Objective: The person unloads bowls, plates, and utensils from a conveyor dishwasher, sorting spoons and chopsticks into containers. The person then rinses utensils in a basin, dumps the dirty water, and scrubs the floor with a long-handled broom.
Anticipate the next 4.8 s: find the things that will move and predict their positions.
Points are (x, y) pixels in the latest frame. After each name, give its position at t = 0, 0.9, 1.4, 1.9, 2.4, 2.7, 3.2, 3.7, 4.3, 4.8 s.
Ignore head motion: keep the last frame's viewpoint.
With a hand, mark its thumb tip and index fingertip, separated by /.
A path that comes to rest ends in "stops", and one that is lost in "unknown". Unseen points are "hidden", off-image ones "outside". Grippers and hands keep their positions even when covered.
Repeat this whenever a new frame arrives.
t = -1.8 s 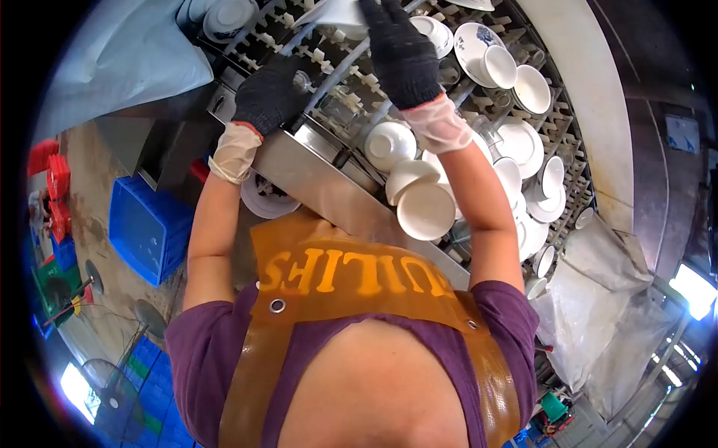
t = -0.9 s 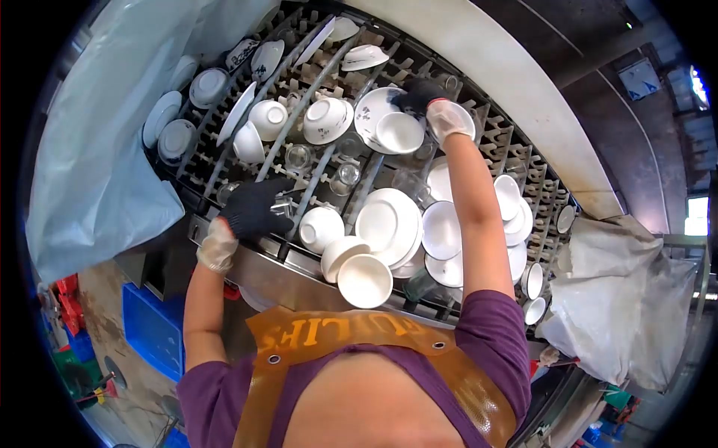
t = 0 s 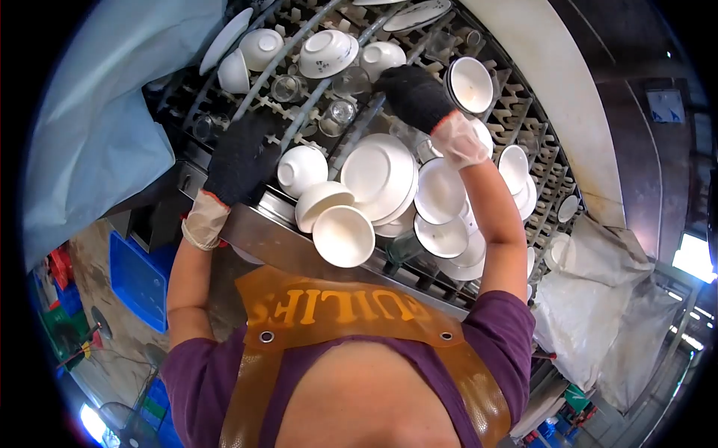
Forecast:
small white bowl: (383, 59) (383, 59) (383, 59) (383, 59) (392, 51) (415, 58) hidden hidden (404, 76) (404, 76)
black chopsticks: (357, 129) (355, 134) (454, 54) hidden hidden hidden hidden hidden hidden hidden
deep white bowl: (321, 204) (321, 204) (321, 204) (321, 204) (321, 204) (321, 204) (321, 204) (321, 204) (351, 245) (486, 278)
white plate: hidden hidden hidden (453, 143) (453, 143) (453, 143) (453, 143) (489, 135) (472, 109) (472, 109)
white deep plate: (376, 176) (376, 176) (376, 176) (376, 176) (376, 176) (376, 176) (376, 176) (376, 176) (369, 173) (395, 223)
left hand: (275, 147)/(277, 127) outside outside (359, 30)/(347, 11) (379, 44)/(372, 26) (424, 45)/(433, 38) (457, 47)/(465, 34) (440, 97)/(450, 78) (380, 224)/(349, 193) (481, 291)/(478, 265)
right hand: (392, 90)/(380, 83) (383, 102)/(379, 97) (392, 71)/(388, 64) (476, 94)/(477, 85) (491, 79)/(512, 58) (484, 92)/(488, 72) (495, 86)/(501, 70) (507, 147)/(505, 115) (370, 143)/(374, 123) (405, 215)/(398, 176)

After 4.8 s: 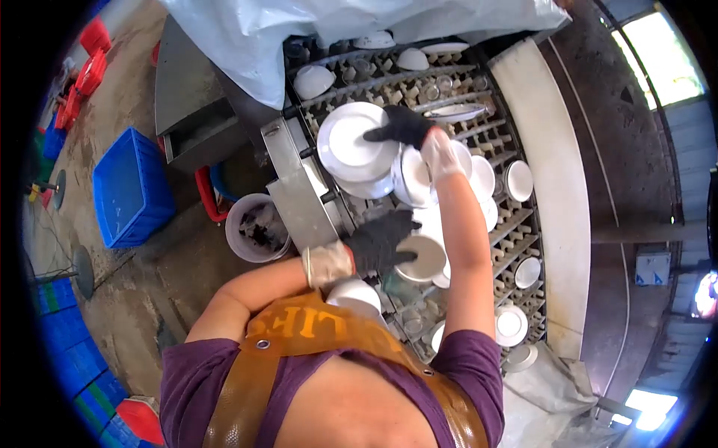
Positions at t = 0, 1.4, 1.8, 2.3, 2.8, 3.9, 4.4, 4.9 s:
deep white bowl: (421, 258) (396, 287) stops
wide white bowl with floral print: (391, 176) (391, 176) (387, 221) (368, 216) (359, 197) stops
small white bowl: (480, 177) (480, 177) (487, 177) (471, 137) (471, 137) (471, 137) (471, 137) hidden
small blue-patterned bowl: (518, 180) (518, 180) (518, 180) (518, 180) (522, 183) (518, 213) stops
blue-patterned plate: hidden hidden (485, 224) (485, 224) (485, 224) (491, 229) (492, 247) (496, 246)
blue-patterned plate: hidden hidden (454, 268) (454, 268) (454, 268) (475, 213) (469, 215) (472, 218)
blue-patterned plate: hidden hidden (426, 230) (426, 230) (426, 230) (426, 230) (426, 230) (447, 276)
left hand: (411, 255)/(416, 225) (357, 162)/(365, 135) (358, 245)/(380, 229) (366, 218)/(373, 204) (424, 220)/(434, 201) (465, 221)/(467, 201) (415, 242)/(447, 217) (435, 237)/(451, 201)
right hand: (368, 139)/(376, 122) (444, 184)/(447, 182) (483, 197)/(492, 189) (456, 169)/(468, 153) (491, 168)/(508, 162) (503, 230)/(513, 219) (501, 249)/(507, 232) (461, 284)/(476, 261)

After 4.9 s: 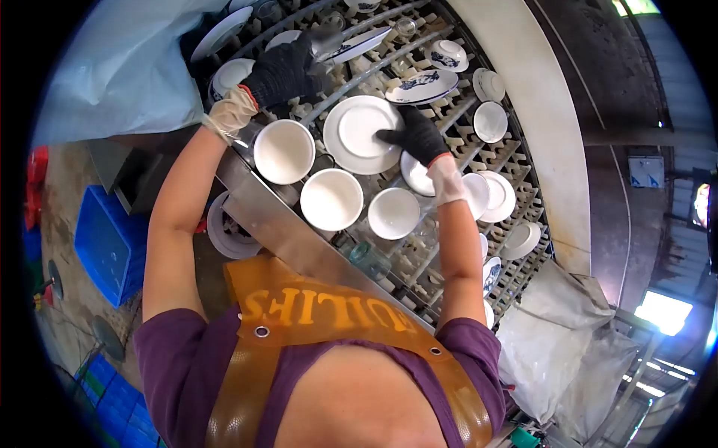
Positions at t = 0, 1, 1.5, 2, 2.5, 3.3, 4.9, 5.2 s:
deep white bowl: (284, 151) (357, 173) (408, 136) (408, 136) (408, 136) (408, 136) (408, 136) hidden
blue-patterned plate: (363, 133) (373, 98) (373, 98) (373, 98) (373, 98) hidden hidden hidden
left hand: (318, 82)/(319, 35) (344, 206)/(336, 165) (365, 241)/(377, 205) (324, 170)/(354, 136) (293, 181)/(318, 135) (339, 170)/(330, 133) (508, 157)/(512, 136) (421, 243)/(441, 220)
right hand: (381, 134)/(397, 107) (366, 182)/(371, 147) (417, 192)/(422, 176) (406, 262)/(402, 255) (411, 204)/(428, 175) (482, 124)/(504, 113) (504, 232)/(506, 226) (474, 259)/(483, 243)

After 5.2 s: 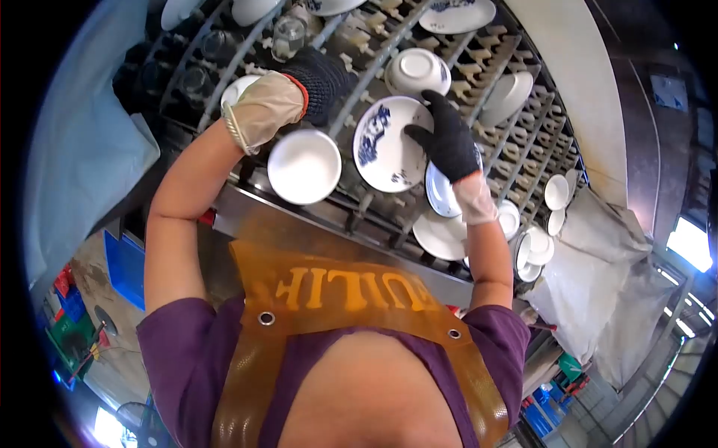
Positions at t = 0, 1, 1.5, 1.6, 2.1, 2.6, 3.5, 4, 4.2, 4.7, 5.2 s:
deep white bowl: (304, 166) (306, 193) (334, 192) (350, 192) (391, 266) (480, 265) (471, 193) (467, 170) stops
blue-patterned deep plate: (393, 143) (468, 85) (468, 85) (468, 85) (468, 85) (468, 85) hidden hidden hidden hidden hidden
blue-patterned deep plate: (444, 188) (444, 188) (451, 166) (421, 157) stops
blue-patterned plate: (442, 234) (442, 234) (442, 234) (442, 234) (442, 234) (454, 230) (512, 166) (511, 155) stops
white bowl with floral print: hidden hidden hidden hidden hidden hidden hidden (497, 260) (490, 251) (479, 234) (470, 235)
small white bowl: hidden hidden hidden hidden hidden hidden hidden (556, 205) (556, 205) (540, 169) (533, 136)
blue-patterned plate: hidden hidden hidden hidden hidden hidden hidden hidden (567, 196) (567, 196) (553, 175)
left hand: (312, 121)/(343, 83) (296, 222)/(316, 168) (301, 178)/(327, 154) (321, 179)/(347, 152) (406, 234)/(404, 228) (500, 232)/(491, 228) (498, 168)/(511, 146) (505, 296)/(534, 276) (505, 286)/(524, 266) (501, 265)/(511, 246) (504, 267)/(512, 246)
right hand: (413, 128)/(424, 100) (378, 133)/(383, 127) (495, 154)/(500, 140) (499, 134)/(518, 118) (540, 122)/(538, 111) (462, 216)/(484, 181) (504, 250)/(521, 243) (505, 273)/(520, 261) (511, 263)/(513, 253) (538, 193)/(540, 182) (568, 170)/(571, 165)

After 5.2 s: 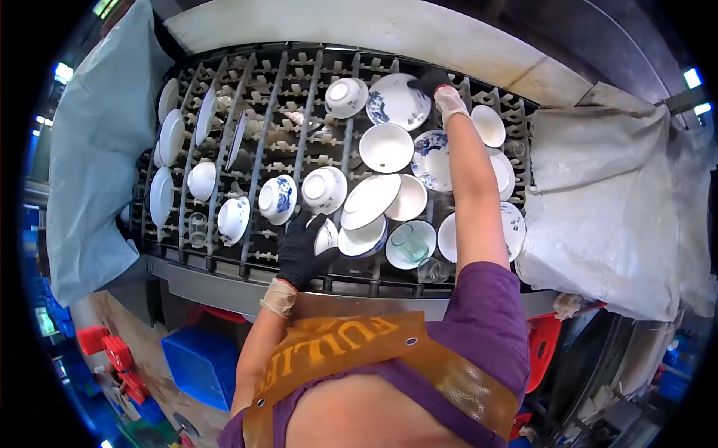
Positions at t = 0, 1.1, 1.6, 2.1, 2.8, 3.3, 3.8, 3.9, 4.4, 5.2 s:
white bowl with floral print: (323, 236) (316, 237) (308, 234) (299, 231) stops
blue-patterned plate: (398, 102) (367, 94) (367, 94) (367, 94) (367, 94) (367, 94) (367, 94) (367, 94) (367, 94) hidden
crumpled clear plastic wrap: hidden (427, 176) hidden hidden (321, 327) (224, 346) (280, 320) (280, 320) hidden hidden
blue-patterned deep plate: (370, 200) (370, 200) (370, 200) (370, 200) (370, 200) (370, 200) (339, 184) (353, 171) (343, 174) (343, 174)
blue-patterned bowl: (362, 235) (362, 235) (362, 235) (362, 235) (362, 235) (362, 235) (362, 235) (362, 235) (347, 226) (387, 217)
white bowl with floral print: hidden hidden (443, 224) (443, 224) (443, 224) (443, 224) (443, 224) (443, 224) (443, 224) (470, 245)
patterned white bowl: (411, 244) (411, 244) (411, 244) (411, 244) (411, 244) (411, 244) (411, 244) (411, 244) (385, 244) (514, 206)
green-tinted glass: (408, 243) (408, 243) (408, 243) (408, 243) (408, 243) (408, 243) (408, 243) (408, 243) (388, 243) (515, 201)
left hand: (336, 252)/(323, 219) (339, 248)/(338, 224) (373, 221)/(377, 206) (336, 287)/(346, 271) (307, 315)/(310, 298) (237, 337)/(232, 331) (257, 329)/(254, 330) (246, 332)/(244, 332) (328, 273)/(318, 253) (344, 246)/(343, 220)
right hand: (407, 80)/(417, 72) (443, 155)/(447, 144) (388, 286)/(405, 281) (350, 307)/(344, 293) (442, 153)/(456, 141) (402, 180)/(394, 164) (360, 184)/(354, 173) (359, 164)/(357, 150) (385, 228)/(382, 213) (462, 275)/(461, 257)

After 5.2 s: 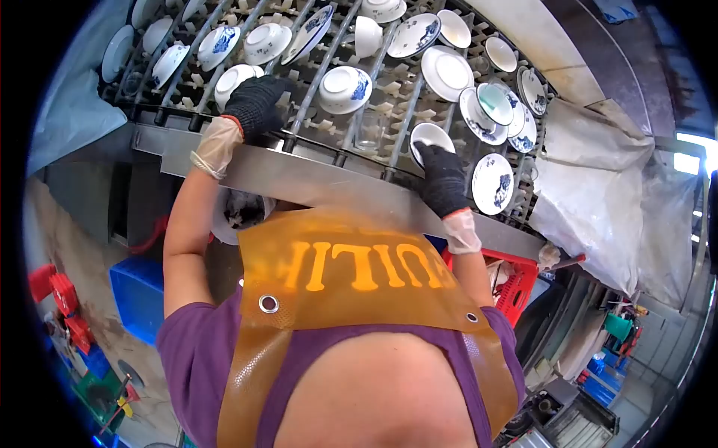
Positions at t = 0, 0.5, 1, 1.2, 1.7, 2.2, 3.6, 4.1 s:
white bowl with floral print: (432, 144) (398, 97) stops
patterned white bowl: (495, 103) (495, 103) (492, 97) (472, 107) (422, 135) (409, 145) stops
green-tinted glass: (494, 103) (494, 103) (494, 103) (494, 103) (494, 103) (463, 112) (422, 119) (422, 119)
blue-patterned plate: (480, 119) (480, 119) (480, 119) (487, 114) (475, 122) (453, 149) stops
blue-patterned plate: hidden hidden (516, 112) (516, 112) (516, 112) (506, 112) (479, 120) (479, 120)
white plate with floral print: (532, 91) (532, 91) (532, 91) (532, 91) (532, 91) (532, 91) (520, 89) (533, 70)
left hand: (286, 107)/(293, 77) (295, 118)/(306, 83) (297, 112)/(290, 97) (334, 128)/(332, 103) (414, 165)/(435, 143) (462, 132)/(460, 101) (475, 68)/(481, 50) (462, 17)/(456, 11)
right hand: (420, 169)/(423, 145) (368, 131)/(373, 111) (465, 108)/(477, 98) (483, 111)/(487, 106) (483, 121)/(505, 111) (496, 121)/(502, 113) (529, 93)/(524, 92) (543, 69)/(539, 67)

